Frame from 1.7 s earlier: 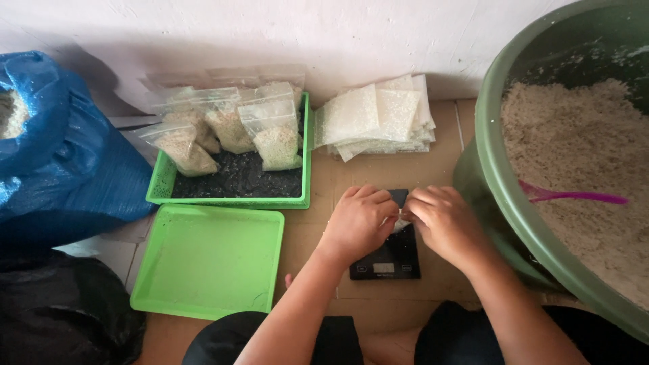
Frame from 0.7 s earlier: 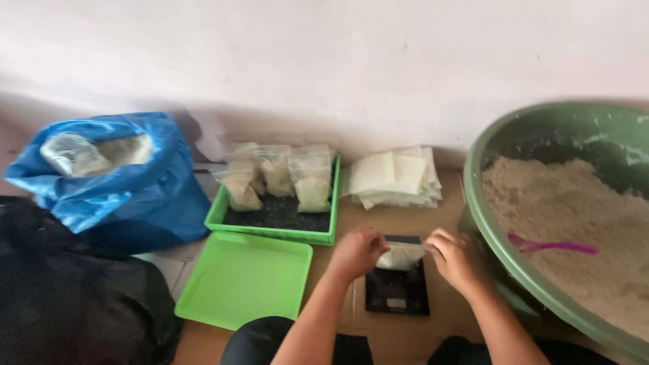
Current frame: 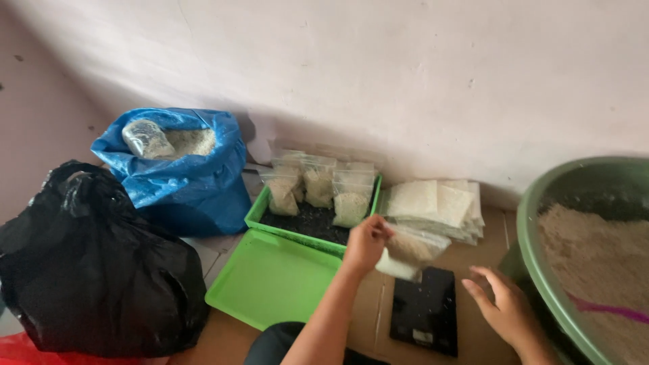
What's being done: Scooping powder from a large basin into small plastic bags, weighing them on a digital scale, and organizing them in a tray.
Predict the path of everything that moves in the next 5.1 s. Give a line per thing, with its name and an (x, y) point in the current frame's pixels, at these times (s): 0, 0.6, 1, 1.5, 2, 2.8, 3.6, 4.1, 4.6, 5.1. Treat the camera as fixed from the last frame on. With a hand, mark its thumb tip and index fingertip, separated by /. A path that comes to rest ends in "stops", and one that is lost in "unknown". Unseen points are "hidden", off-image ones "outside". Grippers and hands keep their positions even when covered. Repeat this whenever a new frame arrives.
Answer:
small filled zip bag: (410, 252) (312, 192) (305, 194) (312, 186) (317, 196) stops
clear plastic zip bag: hidden hidden hidden hidden hidden hidden (477, 189) (484, 184) (496, 179) (486, 172)
left hand: (382, 238)/(386, 232) (295, 181)/(293, 179) (302, 191)/(287, 192) (319, 194)/(302, 178) (397, 206)/(390, 194) (410, 283)/(398, 277) (412, 286)/(401, 276) (412, 282)/(401, 273) stops
right hand: (468, 287)/(473, 272) (455, 283)/(456, 277) (448, 285)/(450, 278) (442, 290)/(444, 279) (451, 279)/(455, 275) (477, 233)/(483, 227) (492, 205)/(491, 205) (496, 207)/(497, 207) (509, 208)/(511, 206) (489, 206)/(494, 203)

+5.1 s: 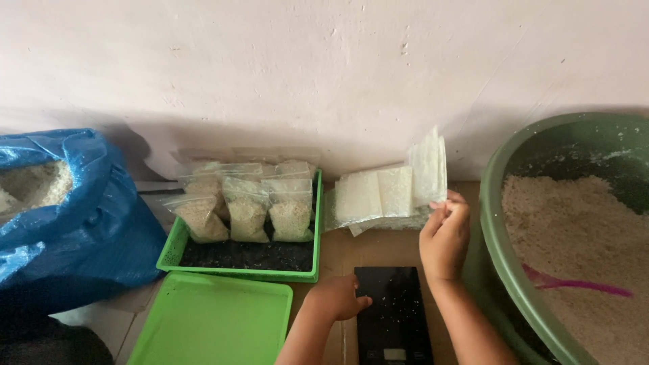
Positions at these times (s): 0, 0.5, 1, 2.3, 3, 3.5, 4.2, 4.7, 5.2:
clear plastic zip bag: (429, 170) (450, 138) (395, 181) (393, 174) (395, 226) (401, 254) stops
left hand: (365, 304)/(352, 291) (364, 303)/(351, 291) (363, 300)/(349, 286) (323, 213)/(334, 213) (355, 236)/(356, 230) (399, 269)/(396, 259) (401, 259)/(403, 259) (399, 278)/(400, 269) (402, 280)/(398, 273)
right hand: (439, 211)/(443, 208) (459, 177)/(469, 176) (411, 206)/(412, 205) (442, 205)/(442, 209) (449, 265)/(440, 264) (403, 275)/(409, 255) (408, 281)/(413, 260) (403, 292)/(406, 266) (410, 287)/(414, 273)

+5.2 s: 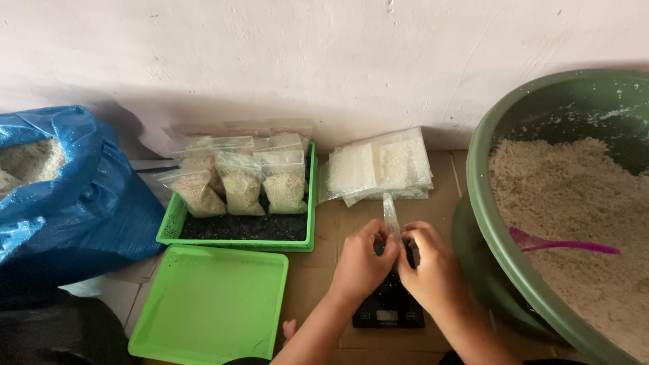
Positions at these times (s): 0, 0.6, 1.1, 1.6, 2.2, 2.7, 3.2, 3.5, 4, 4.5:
clear plastic zip bag: (391, 221) (381, 228) (386, 235) (402, 222) (396, 235) (389, 228) (378, 229) (369, 227) (342, 267) (407, 333)
left hand: (392, 244)/(389, 238) (388, 247)/(383, 247) (384, 254)/(372, 259) (409, 284)/(387, 200) (402, 254)/(385, 205) (389, 250)/(375, 202) (385, 244)/(362, 194) (388, 239)/(347, 192) (360, 279)/(313, 226) (431, 349)/(377, 270)
right hand: (401, 251)/(405, 238) (398, 259)/(404, 243) (413, 247)/(418, 242) (417, 237)/(426, 250) (397, 244)/(410, 235) (388, 256)/(389, 254) (546, 221)/(556, 203) outside outside outside

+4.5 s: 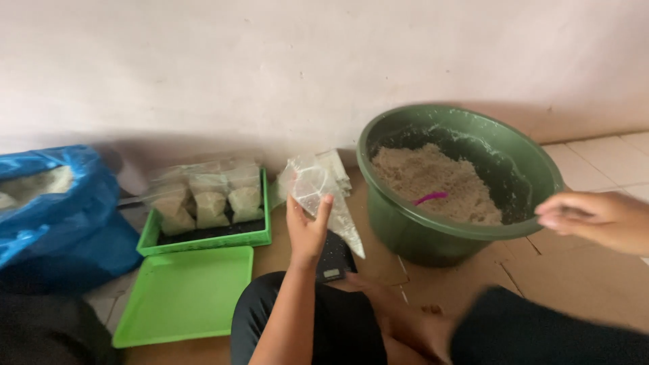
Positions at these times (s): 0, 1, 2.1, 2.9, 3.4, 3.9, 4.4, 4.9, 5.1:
clear plastic zip bag: (319, 200) (423, 134) (429, 154) stops
purple plastic spoon: (431, 198) (437, 188) (479, 143) (446, 126) (448, 118) (485, 169) (448, 199) (439, 191) (449, 178)
left hand: (329, 200)/(302, 176) (425, 147)/(423, 116) (430, 171)/(430, 134) (433, 167)/(424, 136) (434, 161)/(421, 132) (428, 170)/(425, 136) (431, 165)/(428, 139) (430, 164)/(427, 139) (428, 171)/(427, 138)
right hand: (555, 219)/(543, 211) (456, 194)/(452, 198) (502, 146)/(500, 149) (460, 127)/(471, 133) (469, 121)/(477, 129) (511, 170)/(517, 175) (455, 200)/(458, 203) (447, 192)/(447, 198) (465, 181)/(461, 185)

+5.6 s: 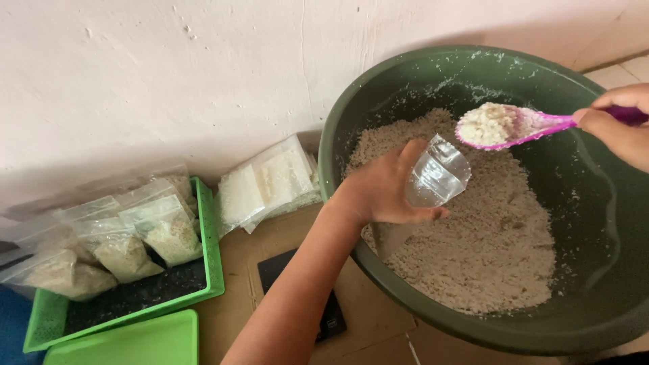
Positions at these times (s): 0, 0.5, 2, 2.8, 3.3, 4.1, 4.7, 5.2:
purple plastic spoon: (537, 124) (483, 147) (519, 254) (475, 221) (544, 131) (482, 143) (566, 110) (474, 234)
left hand: (441, 218)/(423, 139) (443, 210)/(413, 139) (439, 209)/(416, 141) (434, 216)/(425, 142) (440, 219)/(429, 140) (442, 202)/(418, 139) stops
right hand: (580, 115)/(583, 121) (514, 143)/(542, 155) (529, 248)/(536, 249) (497, 218)/(494, 224) (585, 132)/(588, 139) (530, 136)/(556, 169) (606, 114)/(608, 128) (495, 222)/(498, 222)

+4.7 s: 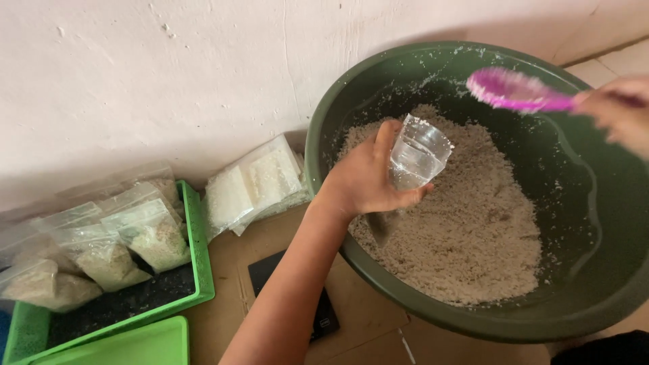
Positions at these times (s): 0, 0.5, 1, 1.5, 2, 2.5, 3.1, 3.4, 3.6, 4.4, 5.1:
purple plastic spoon: (542, 98) (461, 224) (434, 222) (475, 168) (510, 124) (458, 155) (462, 150) (500, 129) (525, 108) (480, 129) (499, 141)
left hand: (429, 190)/(400, 125) (427, 190)/(405, 130) (428, 196)/(408, 133) (431, 207)/(407, 135) (428, 208)/(404, 135) (418, 208)/(400, 138) (418, 201)/(397, 136) (420, 196)/(397, 136) (423, 194)/(396, 130) (421, 195)/(397, 135) (416, 198)/(396, 134)
right hand: (580, 101)/(583, 115) (480, 211)/(483, 211) (448, 210)/(447, 215) (511, 163)/(502, 164) (560, 114)/(554, 120) (493, 137)/(497, 142) (502, 133)/(514, 147) (548, 120)/(543, 123) (568, 106)/(567, 110) (521, 137)/(519, 125) (538, 144)/(535, 133)

